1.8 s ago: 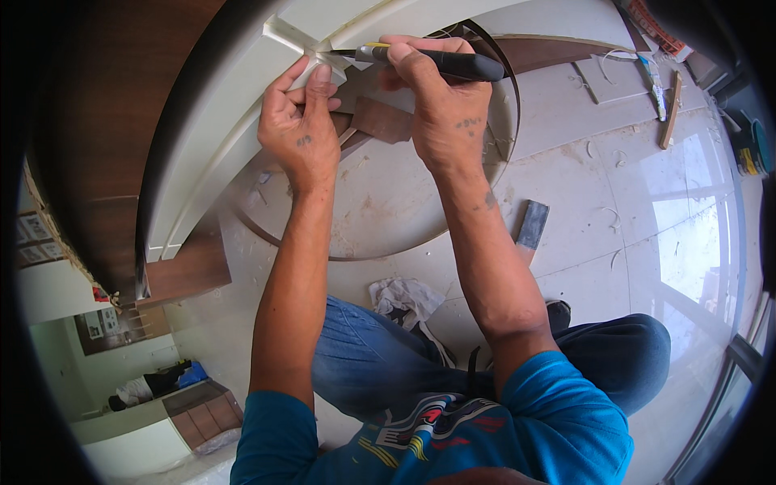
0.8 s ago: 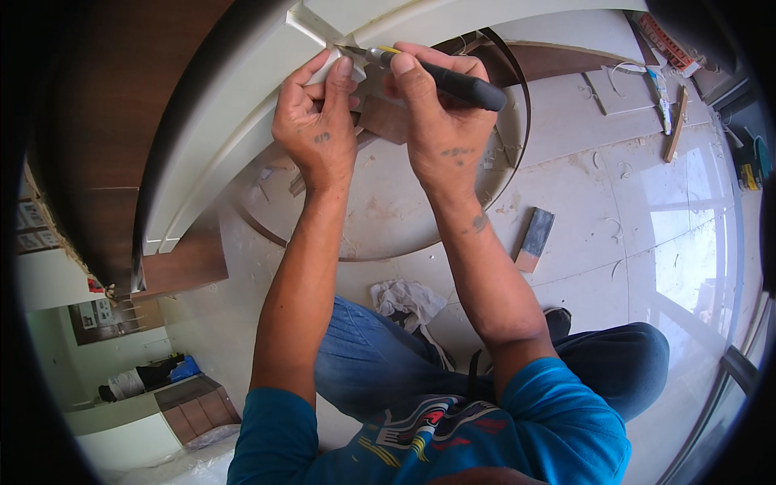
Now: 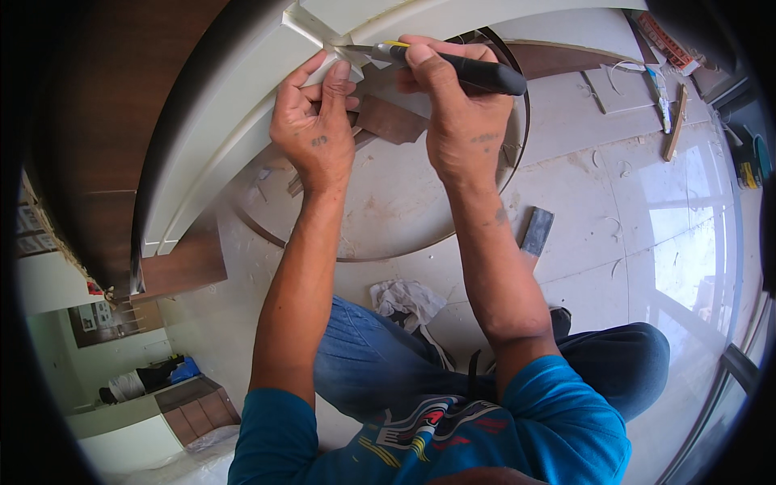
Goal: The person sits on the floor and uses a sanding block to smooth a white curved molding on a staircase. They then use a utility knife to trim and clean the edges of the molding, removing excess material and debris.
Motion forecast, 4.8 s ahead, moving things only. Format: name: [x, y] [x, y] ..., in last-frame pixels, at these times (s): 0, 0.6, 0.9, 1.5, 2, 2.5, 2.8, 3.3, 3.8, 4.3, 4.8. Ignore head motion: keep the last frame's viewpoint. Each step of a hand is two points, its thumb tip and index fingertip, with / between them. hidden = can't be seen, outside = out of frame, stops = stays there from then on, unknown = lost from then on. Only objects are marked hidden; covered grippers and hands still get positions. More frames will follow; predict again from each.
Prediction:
black and yellow utility knife: [436, 64] [443, 65] [429, 68] [472, 59] [520, 55] [610, 65] [620, 71] [608, 68] [586, 56] [424, 20] [389, 30]
left hand: [346, 63]/[325, 57] [344, 63]/[329, 56] [344, 62]/[328, 56] [352, 67]/[329, 56] [342, 59]/[336, 53] [341, 75]/[314, 91] [330, 60]/[306, 85] [342, 67]/[312, 67] [317, 60]/[311, 74] [299, 32]/[271, 31] [308, 31]/[278, 34]
right hand: [414, 48]/[423, 51] [417, 47]/[427, 50] [402, 51]/[415, 52] [469, 45]/[464, 43] [529, 43]/[515, 34] [639, 69]/[610, 48] [644, 72]/[616, 54] [632, 69]/[606, 53] [615, 54]/[590, 42] [396, 7]/[413, 8] [361, 20]/[390, 21]

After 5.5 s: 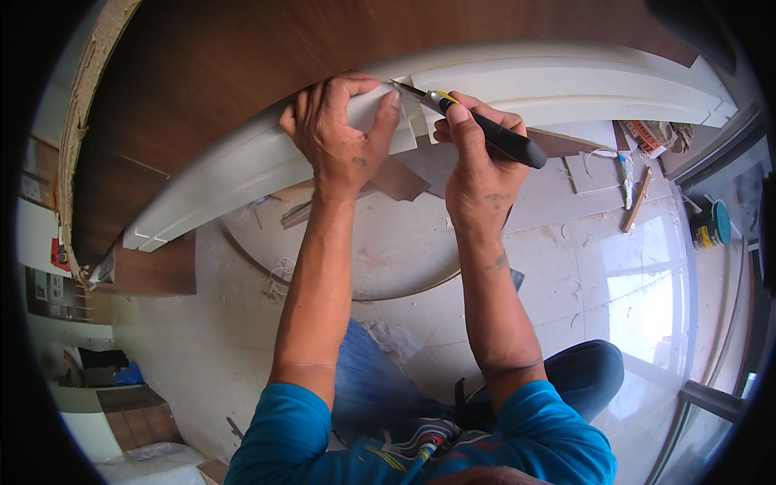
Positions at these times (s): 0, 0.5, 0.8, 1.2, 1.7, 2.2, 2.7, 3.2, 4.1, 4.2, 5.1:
black and yellow utility knife: [473, 122] [480, 120] [474, 116] [498, 114] [471, 115] [494, 116] [479, 113] [557, 123] [622, 133] [629, 138] [455, 62]
left hand: [397, 97]/[369, 87] [401, 98]/[369, 86] [400, 98]/[368, 87] [408, 100]/[368, 86] [407, 98]/[368, 86] [407, 103]/[367, 87] [406, 100]/[366, 86] [396, 100]/[386, 75] [398, 107]/[397, 89] [409, 124]/[401, 121] [455, 79]/[454, 125]
right hand: [456, 106]/[470, 112] [466, 105]/[474, 109] [459, 100]/[466, 103] [476, 99]/[483, 101] [447, 101]/[462, 102] [472, 103]/[477, 105] [455, 99]/[465, 101] [560, 112]/[547, 110] [643, 141]/[629, 123] [644, 151]/[633, 121] [436, 82]/[432, 43]

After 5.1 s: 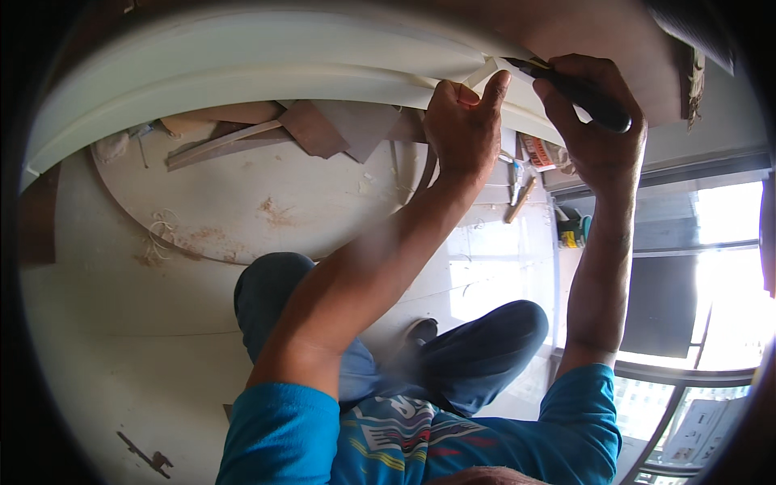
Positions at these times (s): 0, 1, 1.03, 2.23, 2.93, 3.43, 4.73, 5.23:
black and yellow utility knife: [570, 90] [553, 67] [554, 67] [554, 59] [556, 57] [565, 53] [567, 53] [558, 55]
right hand: [543, 87]/[559, 65] [525, 72]/[536, 51] [525, 70]/[536, 49] [525, 66]/[536, 41] [526, 66]/[537, 42] [535, 61]/[540, 42] [534, 60]/[540, 42] [525, 64]/[537, 42]

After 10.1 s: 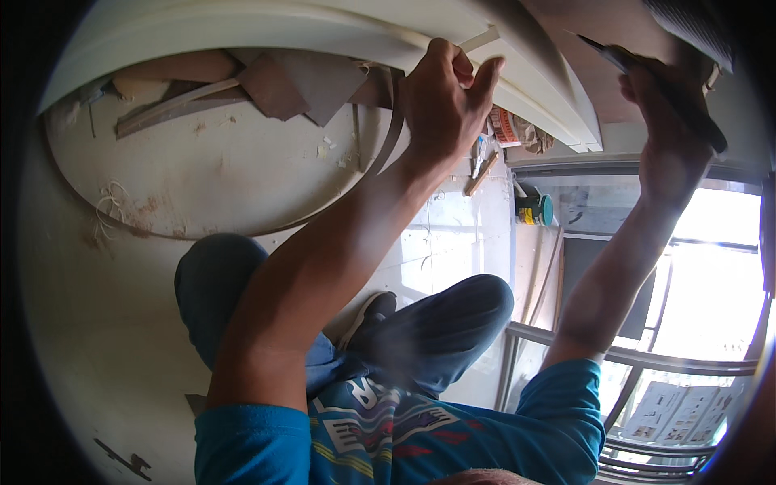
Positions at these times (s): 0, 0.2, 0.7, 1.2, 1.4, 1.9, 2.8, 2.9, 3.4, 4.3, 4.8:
black and yellow utility knife: [658, 84] [653, 153] [575, 183] [580, 185] [577, 184] [545, 146] [543, 133] [546, 130] [550, 139] [513, 87] [503, 94]
left hand: [506, 69]/[469, 67] [498, 62]/[472, 28] [471, 52]/[473, 29] [464, 48]/[480, 26] [451, 105]/[458, 94] [429, 63]/[405, 67] [448, 46]/[440, 58] [448, 43]/[438, 57] [452, 54]/[437, 58] [450, 56]/[434, 54] [461, 63]/[430, 54]
right hand: [637, 76]/[638, 64] [645, 141]/[653, 135] [563, 171]/[575, 170] [570, 173]/[578, 168] [567, 169]/[576, 163] [528, 143]/[543, 125] [516, 128]/[532, 101] [518, 126]/[533, 101] [525, 135]/[542, 113] [487, 85]/[503, 65] [482, 95]/[499, 74]

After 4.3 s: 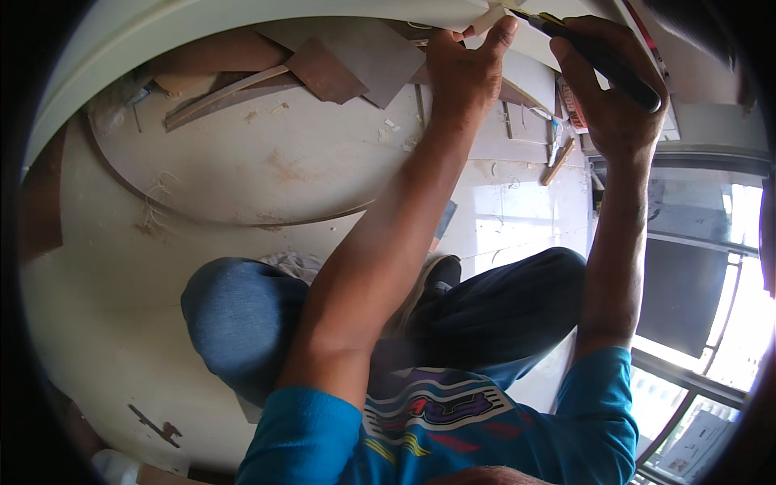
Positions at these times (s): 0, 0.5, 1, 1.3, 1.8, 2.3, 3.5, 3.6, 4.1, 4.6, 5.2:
black and yellow utility knife: [587, 51] [577, 59] [590, 60] [591, 56] [593, 50] [588, 52] [589, 65] [584, 61] [594, 54] [606, 69] [586, 59]
left hand: [511, 21]/[494, 22] [525, 28]/[490, 23] [514, 19]/[490, 6] [515, 19]/[491, 5] [515, 18]/[489, 5] [515, 18]/[488, 5] [515, 18]/[491, 3] [515, 17]/[489, 1] [515, 20]/[490, 5] [518, 21]/[498, 9] [517, 18]/[493, 3]
right hand: [557, 50]/[571, 25] [553, 61]/[569, 34] [560, 56]/[577, 36] [560, 52]/[574, 33] [567, 49]/[573, 28] [562, 48]/[572, 26] [561, 62]/[577, 43] [557, 59]/[574, 40] [564, 53]/[574, 32] [578, 62]/[592, 44] [558, 57]/[574, 33]

